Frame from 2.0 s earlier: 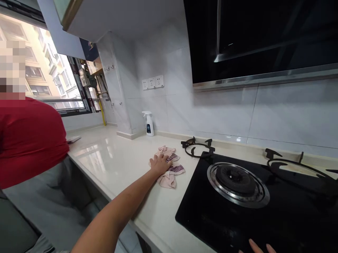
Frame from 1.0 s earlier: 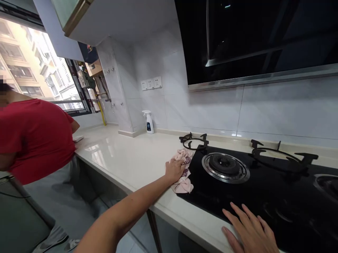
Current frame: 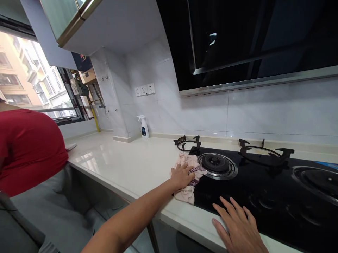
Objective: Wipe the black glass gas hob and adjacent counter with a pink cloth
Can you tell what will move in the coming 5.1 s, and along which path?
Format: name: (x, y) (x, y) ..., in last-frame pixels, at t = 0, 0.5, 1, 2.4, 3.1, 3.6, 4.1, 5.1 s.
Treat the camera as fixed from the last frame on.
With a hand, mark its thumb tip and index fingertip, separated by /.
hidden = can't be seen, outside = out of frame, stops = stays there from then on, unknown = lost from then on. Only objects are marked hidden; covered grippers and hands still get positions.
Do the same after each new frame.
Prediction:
pink cloth with purple print: (189, 176) (191, 168) (183, 195) (200, 207) (252, 222) (236, 203) (189, 188) (210, 212)
left hand: (195, 174)/(195, 168) (198, 166)/(196, 161) (187, 200)/(187, 189) (174, 187)/(176, 183) (178, 190)/(177, 179) (179, 191)/(178, 182) (174, 184)/(175, 181) (174, 186)/(176, 180)
right hand: (213, 221)/(213, 206) (214, 218)/(213, 204) (214, 217)/(213, 204) (188, 207)/(188, 192) (244, 219)/(240, 205) (219, 189)/(221, 182) (176, 182)/(178, 172) (201, 208)/(198, 195)

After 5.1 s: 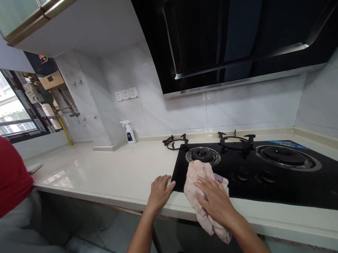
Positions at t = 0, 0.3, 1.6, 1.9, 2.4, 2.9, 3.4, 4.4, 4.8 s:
pink cloth with purple print: (205, 195) (235, 195) (179, 187) (179, 189) (181, 190) (181, 193) (183, 187) (181, 183) (183, 187)
left hand: (171, 182)/(171, 177) (174, 184)/(172, 179) (167, 179)/(166, 173) (166, 178)/(169, 175) (169, 180)/(171, 176) (169, 181)/(171, 177) (167, 180)/(170, 175) (166, 179)/(166, 172) (167, 179)/(168, 175)
right hand: (198, 194)/(194, 185) (224, 191)/(222, 180) (165, 190)/(164, 176) (165, 197)/(166, 183) (166, 208)/(167, 190) (173, 203)/(169, 192) (173, 180)/(172, 175) (169, 189)/(169, 172) (174, 195)/(172, 177)

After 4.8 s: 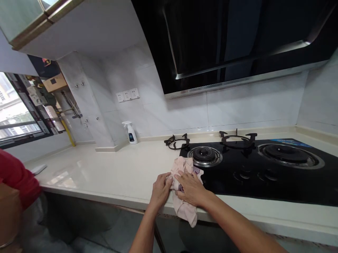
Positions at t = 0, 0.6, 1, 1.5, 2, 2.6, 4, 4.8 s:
pink cloth with purple print: (186, 186) (237, 193) (242, 194) (238, 193) (206, 190) (203, 195) (210, 196) (159, 192)
left hand: (170, 178)/(171, 174) (172, 178)/(173, 176) (173, 178)/(173, 176) (173, 179)/(173, 176) (174, 180)/(173, 176) (174, 181)/(173, 177) (228, 203)/(219, 178) (161, 188)/(159, 180)
right hand: (177, 193)/(175, 176) (238, 199)/(226, 184) (243, 199)/(231, 184) (232, 197)/(224, 183) (192, 193)/(193, 179) (201, 201)/(195, 187) (228, 196)/(223, 186) (227, 199)/(224, 186)

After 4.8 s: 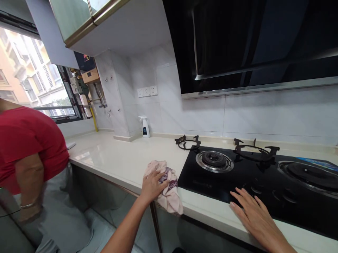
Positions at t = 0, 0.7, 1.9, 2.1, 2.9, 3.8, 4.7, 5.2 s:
pink cloth with purple print: (164, 185) (194, 199) (196, 176) (195, 171) (191, 186) (192, 176) (193, 172) (194, 175)
left hand: (167, 181)/(165, 174) (200, 204)/(199, 192) (202, 170)/(198, 163) (201, 165)/(197, 158) (195, 183)/(193, 174) (197, 169)/(192, 162) (196, 167)/(192, 162) (197, 170)/(192, 163)

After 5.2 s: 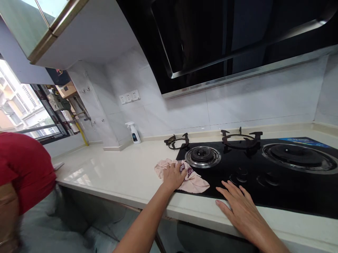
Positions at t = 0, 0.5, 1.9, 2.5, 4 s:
pink cloth with purple print: (183, 176) (183, 179) (183, 182) (183, 182) (213, 206)
left hand: (185, 170)/(181, 164) (184, 173)/(181, 166) (184, 175)/(180, 169) (184, 175)/(180, 169) (222, 204)/(218, 189)
right hand: (218, 202)/(217, 189) (218, 203)/(217, 189) (219, 204)/(216, 191) (218, 203)/(216, 191) (228, 201)/(220, 185)

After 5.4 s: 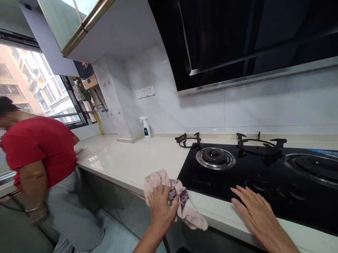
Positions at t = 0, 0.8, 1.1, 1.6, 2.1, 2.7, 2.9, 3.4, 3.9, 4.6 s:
pink cloth with purple print: (172, 197) (225, 211) (210, 209) (174, 198) (177, 197) (180, 197) (181, 197) (182, 198) (184, 200) (185, 200)
left hand: (174, 196)/(173, 191) (246, 233)/(238, 214) (220, 221)/(214, 207) (174, 193)/(174, 189) (179, 186)/(176, 184) (184, 188)/(180, 183) (186, 188)/(182, 184) (188, 190)/(184, 187) (189, 193)/(186, 189) (189, 192)/(186, 189)

